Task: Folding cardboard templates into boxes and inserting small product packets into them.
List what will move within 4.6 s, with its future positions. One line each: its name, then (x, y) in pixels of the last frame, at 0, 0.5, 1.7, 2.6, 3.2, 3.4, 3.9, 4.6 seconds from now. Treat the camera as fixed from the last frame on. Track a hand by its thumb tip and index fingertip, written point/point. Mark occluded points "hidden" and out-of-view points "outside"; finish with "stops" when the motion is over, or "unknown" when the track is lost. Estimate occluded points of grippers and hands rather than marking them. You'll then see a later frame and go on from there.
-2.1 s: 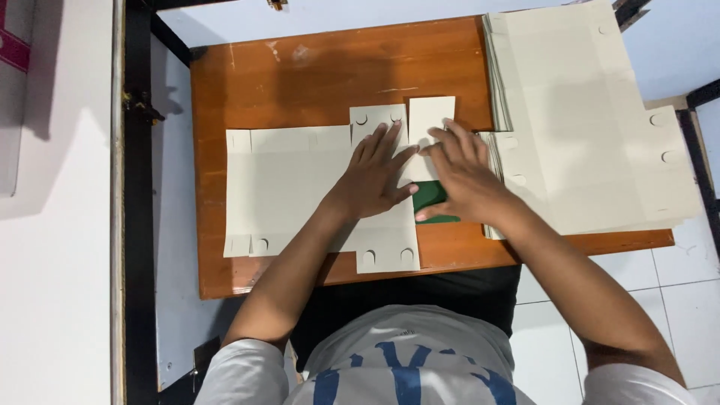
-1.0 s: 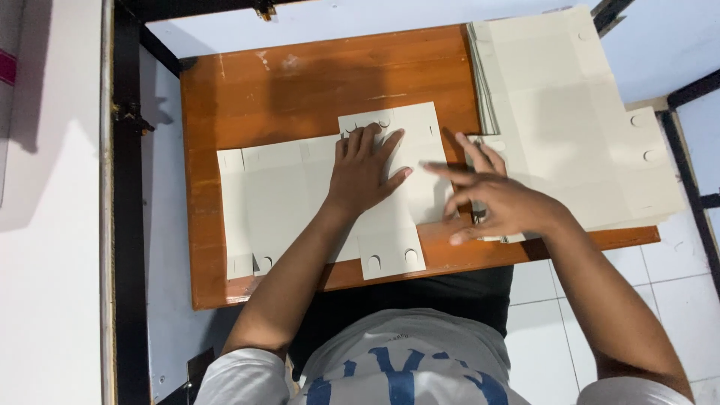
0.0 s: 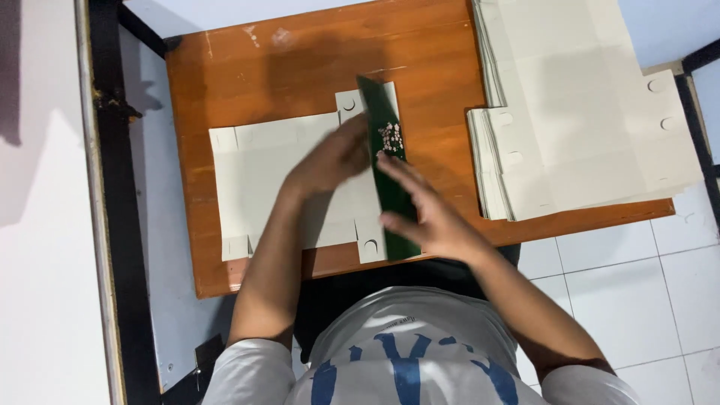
green and cream cardboard box template: (324, 182) (322, 179) (319, 181) (348, 169) (303, 177) stops
left hand: (372, 155)/(384, 124) (383, 154)/(380, 112) (379, 158)/(377, 112) (347, 163)/(334, 143) (242, 78)/(289, 84) (208, 75)/(256, 74) (256, 77)/(276, 72) (205, 83)/(252, 67)
right hand: (380, 219)/(381, 160) (371, 197)/(391, 152) (379, 247)/(403, 194) (459, 157)/(443, 147) (325, 216)/(340, 162) (323, 185)/(341, 134) (342, 216)/(355, 184) (372, 239)/(375, 186)

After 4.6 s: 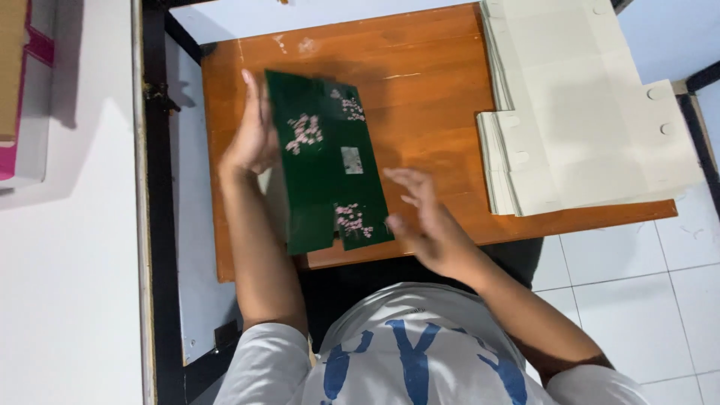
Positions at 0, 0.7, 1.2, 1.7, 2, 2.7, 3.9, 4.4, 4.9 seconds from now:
green and cream cardboard box template: (326, 164) (380, 169) (365, 161) stops
left hand: (246, 79)/(284, 70) (316, 161)/(260, 135) (316, 162)/(299, 118) (343, 154)/(343, 149) (344, 182)/(347, 146) (345, 192)/(348, 148) (299, 159)/(283, 126) (304, 168)/(284, 127) (304, 170)/(306, 152)
right hand: (393, 220)/(395, 174) (407, 233)/(407, 194) (378, 236)/(378, 184) (353, 199)/(354, 182) (336, 204)/(349, 164) (373, 196)/(382, 152) (345, 135)/(339, 125) (350, 227)/(338, 212) (346, 219)/(323, 134)

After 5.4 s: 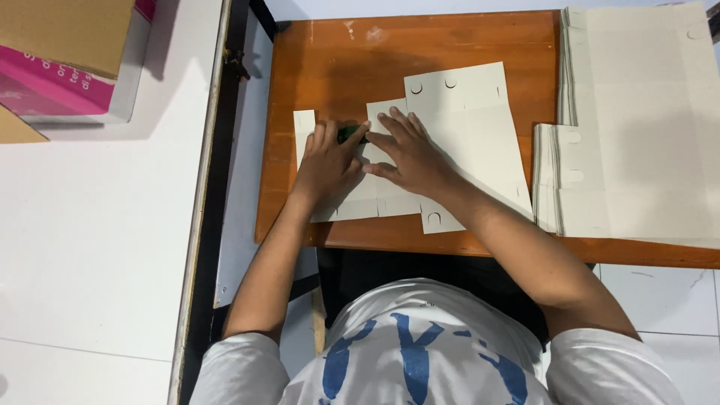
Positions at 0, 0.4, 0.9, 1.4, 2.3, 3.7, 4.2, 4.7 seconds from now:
left hand: (358, 161)/(366, 128) (327, 152)/(340, 133) (315, 155)/(317, 138) (325, 117)/(327, 119) (322, 118)/(323, 106) (321, 195)/(321, 183) (319, 194)/(318, 184) (315, 188)/(314, 174)
right hand: (364, 167)/(367, 135) (366, 163)/(368, 139) (366, 162)/(368, 138) (365, 167)/(362, 143) (372, 162)/(369, 133) (315, 207)/(325, 165) (342, 206)/(354, 160) (361, 209)/(359, 176)

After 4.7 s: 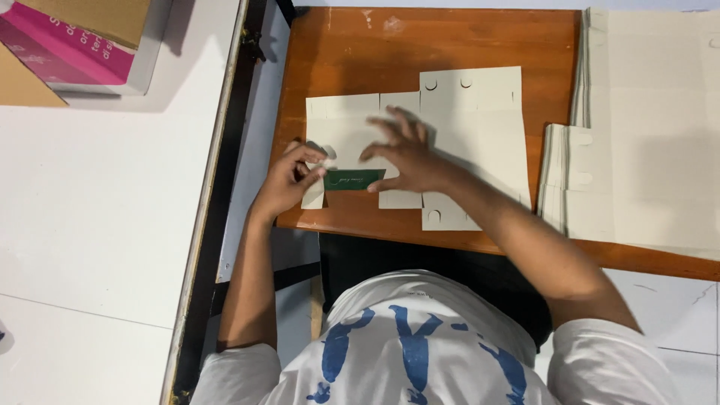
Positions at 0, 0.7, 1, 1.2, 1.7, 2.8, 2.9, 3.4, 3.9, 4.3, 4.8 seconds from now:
left hand: (325, 172)/(325, 158) (316, 119)/(310, 103) (317, 120)/(311, 95) (310, 123)/(322, 115) (317, 145)/(325, 120) (318, 144)/(324, 143) (311, 194)/(325, 178) (318, 179)/(321, 170) (328, 186)/(313, 165) (320, 185)/(305, 155) (303, 185)/(302, 155)
right hand: (369, 196)/(370, 163) (361, 179)/(358, 171) (354, 171)/(357, 117) (349, 169)/(353, 114) (351, 162)/(353, 116) (357, 153)/(356, 118) (356, 151)/(357, 117) (358, 151)/(357, 118) (358, 152)/(357, 119) (361, 148)/(359, 118) (372, 130)/(371, 106)

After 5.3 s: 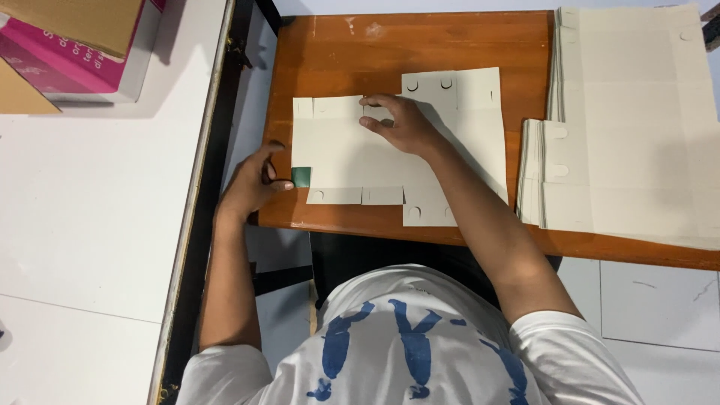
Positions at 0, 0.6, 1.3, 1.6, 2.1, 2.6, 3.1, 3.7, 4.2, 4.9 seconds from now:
green and cream cardboard box template: (399, 150) (397, 150) (404, 151) (407, 150) (409, 152) (410, 151) (408, 152) (398, 149) (427, 147) (436, 148)
left hand: (289, 185)/(285, 151) (302, 202)/(294, 200) (323, 179)/(312, 159) (352, 192)/(341, 164) (313, 137)/(314, 113) (320, 168)/(313, 144) (328, 218)/(310, 200) (308, 143)/(314, 150) (400, 175)/(395, 139) (381, 177)/(369, 134)
right hand: (360, 119)/(362, 103) (358, 114)/(361, 103) (352, 128)/(351, 111) (335, 155)/(327, 130) (328, 161)/(321, 143) (328, 162)/(323, 144) (333, 154)/(327, 144) (379, 166)/(369, 151) (433, 141)/(432, 112) (397, 186)/(401, 144)

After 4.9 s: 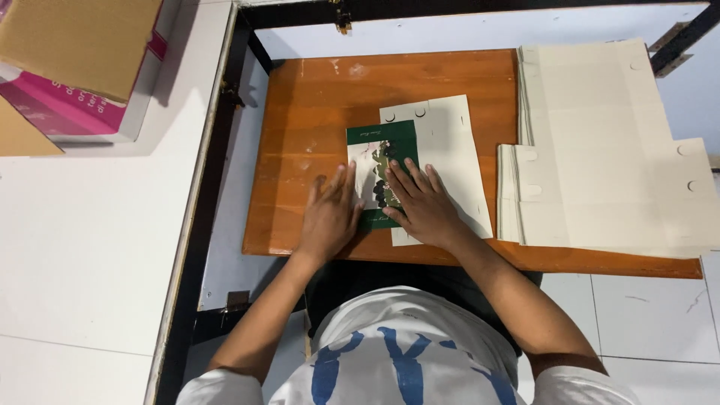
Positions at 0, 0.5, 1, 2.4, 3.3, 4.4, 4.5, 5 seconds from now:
green and cream cardboard box template: (416, 172) (415, 172) (410, 162) (414, 168) (415, 167) (414, 170) (409, 170) (399, 162)
left hand: (367, 202)/(354, 161) (376, 241)/(368, 202) (340, 195)/(343, 190) (383, 195)/(388, 179) (372, 176)/(366, 158) (381, 228)/(364, 181) (385, 235)/(364, 181) (375, 217)/(362, 179)
right hand: (382, 209)/(384, 170) (390, 202)/(387, 171) (418, 176)/(421, 160) (431, 198)/(432, 182) (387, 199)/(390, 161) (446, 142)/(490, 127) (454, 134)/(482, 124) (405, 168)/(408, 113)

